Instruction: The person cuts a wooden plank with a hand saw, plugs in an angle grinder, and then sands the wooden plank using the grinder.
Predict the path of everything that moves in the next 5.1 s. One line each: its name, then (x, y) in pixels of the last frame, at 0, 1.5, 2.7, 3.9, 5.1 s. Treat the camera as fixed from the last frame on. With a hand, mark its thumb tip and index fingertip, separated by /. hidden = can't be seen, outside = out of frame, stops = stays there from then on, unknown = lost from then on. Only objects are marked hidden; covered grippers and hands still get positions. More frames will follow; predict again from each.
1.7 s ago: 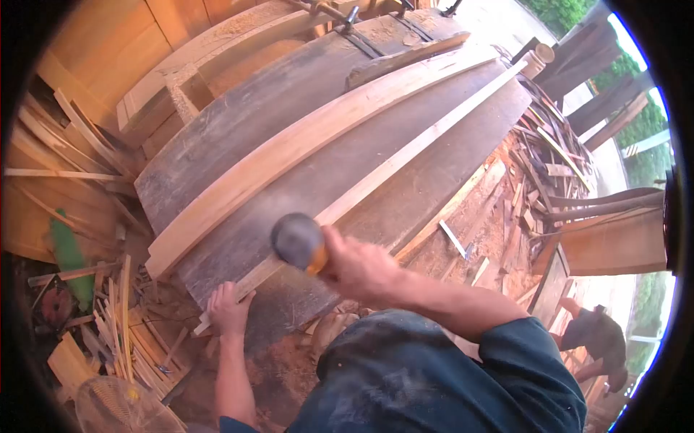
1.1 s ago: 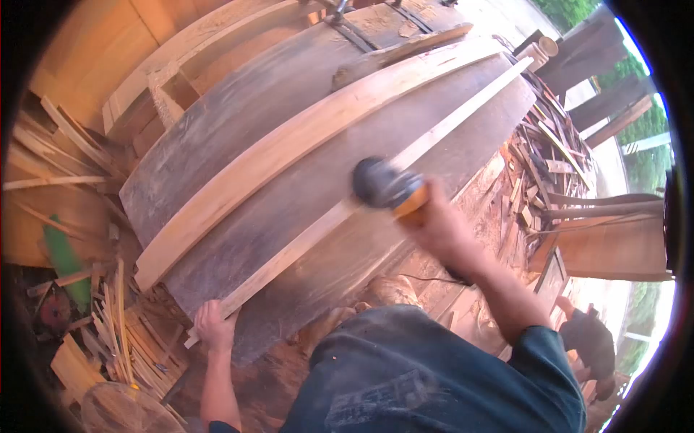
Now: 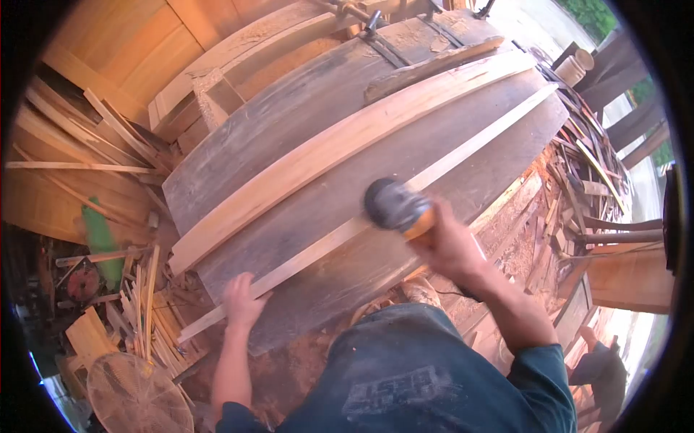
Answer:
orange and black angle grinder: (418, 221) (552, 170) (535, 144) (558, 124) (196, 293)
long pale wooden plank with notched ends: (374, 214) (409, 197) (421, 193) (421, 188) (242, 321)
left hand: (266, 297)/(250, 285) (243, 317)/(230, 304) (354, 250)/(342, 243) (349, 256)/(337, 248) (185, 354)/(191, 343)
right hand: (416, 242)/(430, 206) (544, 172)/(557, 157) (533, 154)/(541, 137) (558, 133)/(564, 122) (196, 308)/(192, 287)

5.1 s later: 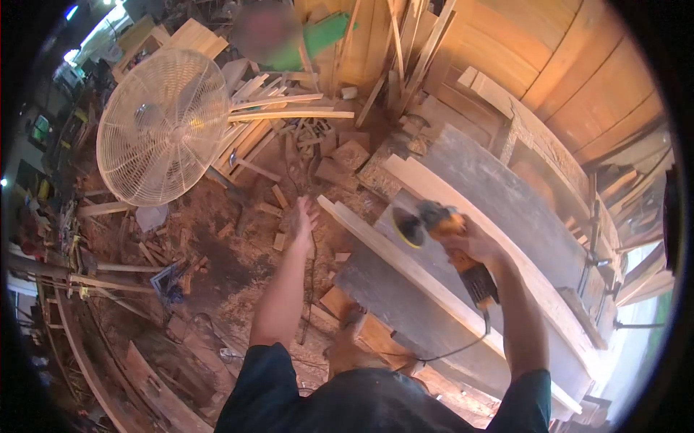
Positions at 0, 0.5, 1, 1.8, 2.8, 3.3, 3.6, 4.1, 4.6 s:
orange and black angle grinder: (453, 236) (401, 213) (546, 358) (502, 387) outside outside (536, 424) (527, 334) (527, 289)
long pale wooden plank with notched ends: (434, 287) (434, 287) (488, 332) (497, 365) (508, 347) (447, 247) stops
left hand: (300, 197)/(307, 198) (296, 199)/(315, 201) (341, 208)/(317, 195) (372, 275)/(390, 268) (424, 276)/(433, 263) (516, 398)/(529, 386) outside/(513, 430) (505, 368)/(509, 343) (373, 386)/(363, 382)
right hand: (442, 242)/(445, 224) (383, 213)/(383, 208) (537, 365)/(548, 346) (489, 400)/(503, 391) outside outside (539, 415)/(541, 406) (525, 320)/(538, 309) (521, 262)/(533, 251)

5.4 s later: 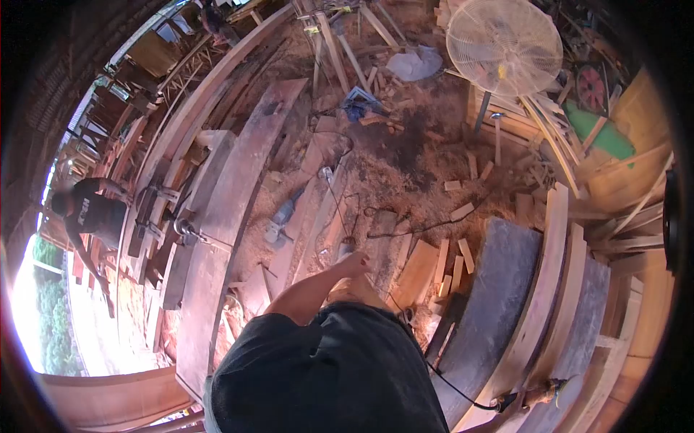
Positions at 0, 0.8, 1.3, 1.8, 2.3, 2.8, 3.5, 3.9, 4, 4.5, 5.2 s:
orange and black angle grinder: (529, 397) (525, 382) (525, 382) hidden hidden hidden hidden hidden hidden hidden hidden
white power socket block: (326, 173) (326, 173) (326, 173) (326, 173) (326, 173) (327, 174) (365, 162) (376, 184) stops
thin black cord with plug: hidden (340, 214) (340, 214) (340, 214) (340, 214) (331, 210) (357, 205) (376, 208) (373, 206) (369, 204) (374, 214)
left hand: (369, 271)/(367, 262) (309, 219)/(308, 220) (308, 201)/(305, 205) (322, 184)/(318, 188) (331, 177)/(325, 177) (331, 178)/(326, 180) (363, 163)/(362, 166) (375, 184)/(372, 188) (374, 181)/(370, 186) (372, 179)/(369, 184) (379, 188)/(376, 188)
right hand: (551, 375)/(559, 385) (497, 340)/(512, 354) (379, 237)/(399, 237) (369, 173)/(375, 171) (364, 177)/(368, 175) (354, 175)/(358, 176) (358, 172)/(363, 173) (362, 169)/(368, 171) (363, 167)/(369, 171) (367, 162)/(371, 167) (370, 162)/(375, 166)

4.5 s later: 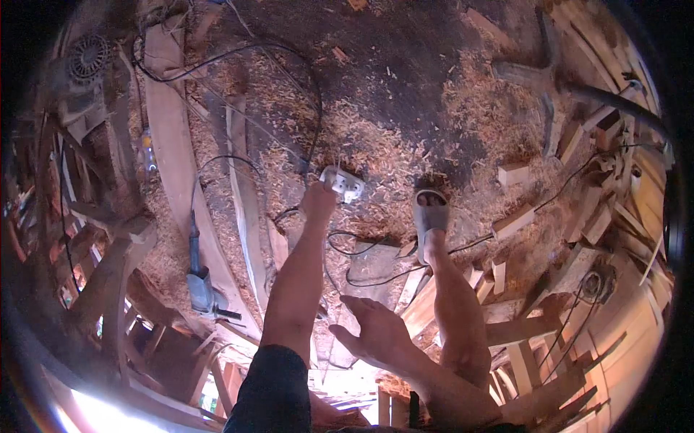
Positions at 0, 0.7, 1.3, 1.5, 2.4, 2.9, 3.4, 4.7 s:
thin black cord with plug: (329, 184) (343, 200) (350, 194) (351, 194) hidden hidden hidden hidden
thick black power cable: (276, 44) (276, 44) (276, 44) (276, 44) (276, 44) (276, 44) (208, 68) (187, 318)
left hand: (331, 182)/(325, 188) (353, 203)/(345, 201) (358, 192)/(350, 200) (358, 188)/(351, 199) (312, 308)/(313, 302) (166, 129)/(173, 137) (155, 52)/(149, 67) (188, 402)/(196, 396)
right hand: (332, 330)/(345, 297) (343, 318)/(354, 288) (339, 314)/(351, 287) (341, 310)/(355, 281) (409, 400)/(428, 366) (132, 151)/(152, 120) (132, 50)/(158, 26) outside

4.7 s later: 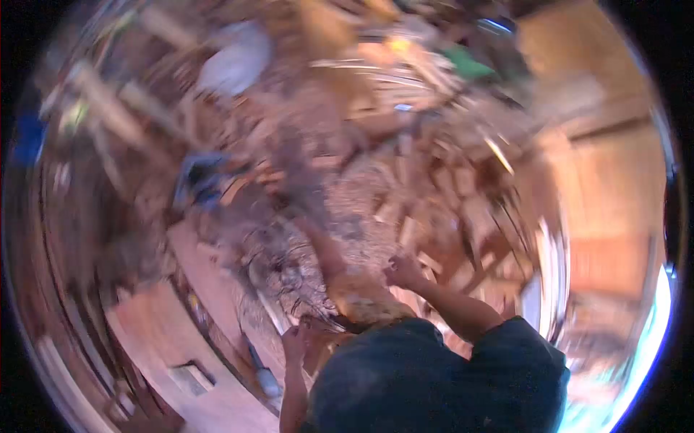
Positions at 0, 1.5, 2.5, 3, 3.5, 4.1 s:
orange and black angle grinder: hidden (564, 345) (539, 404) (545, 392) (534, 397) (529, 411)
long pale wooden plank with notched ends: (547, 281) (547, 281) (538, 360) (553, 364) (551, 362) (556, 355)
left hand: (306, 327)/(308, 330) (531, 359)/(530, 355) (536, 346)/(546, 340) (538, 366)/(546, 357) (533, 360)/(544, 348) (550, 342)/(548, 332)
right hand: (381, 274)/(385, 267) (560, 350)/(557, 349) (542, 402)/(537, 401) (550, 393)/(544, 389) (541, 397)/(537, 393) (536, 412)/(532, 409)

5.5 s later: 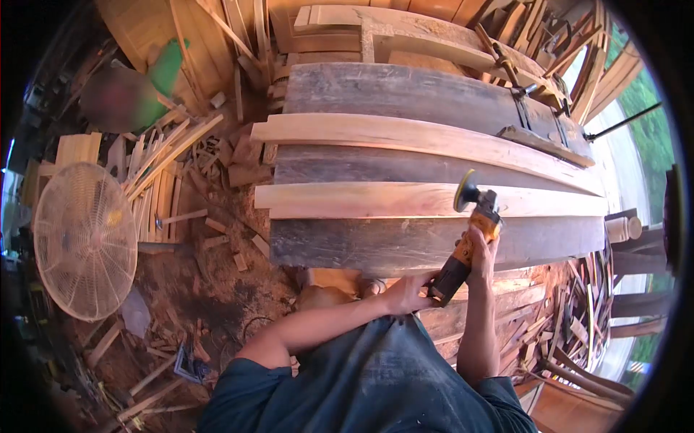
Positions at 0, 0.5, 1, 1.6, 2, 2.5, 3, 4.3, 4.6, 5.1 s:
orange and black angle grinder: (470, 245) (370, 217) (350, 202) (439, 206) (386, 218) (317, 218) (293, 222) (301, 202) (362, 204) (290, 198)
long pale wooden plank with notched ends: (434, 200) (420, 199) (405, 192) (403, 191) (408, 190) (368, 184) (344, 184) (336, 178) stops
left hand: (439, 302)/(443, 274) (256, 188)/(256, 182) (256, 187)/(262, 185) (257, 188)/(262, 183) (257, 187)/(262, 183) (256, 188)/(260, 184) (233, 177)/(261, 185) (249, 194)/(259, 194) (249, 192)/(259, 192) (241, 193)/(251, 192)
right hand: (473, 225)/(481, 221) (357, 226)/(386, 207) (337, 210)/(366, 196) (416, 207)/(444, 201) (376, 222)/(402, 210) (310, 223)/(337, 210) (283, 228)/(309, 215) (290, 205)/(315, 194) (344, 206)/(373, 201) (282, 206)/(305, 191)

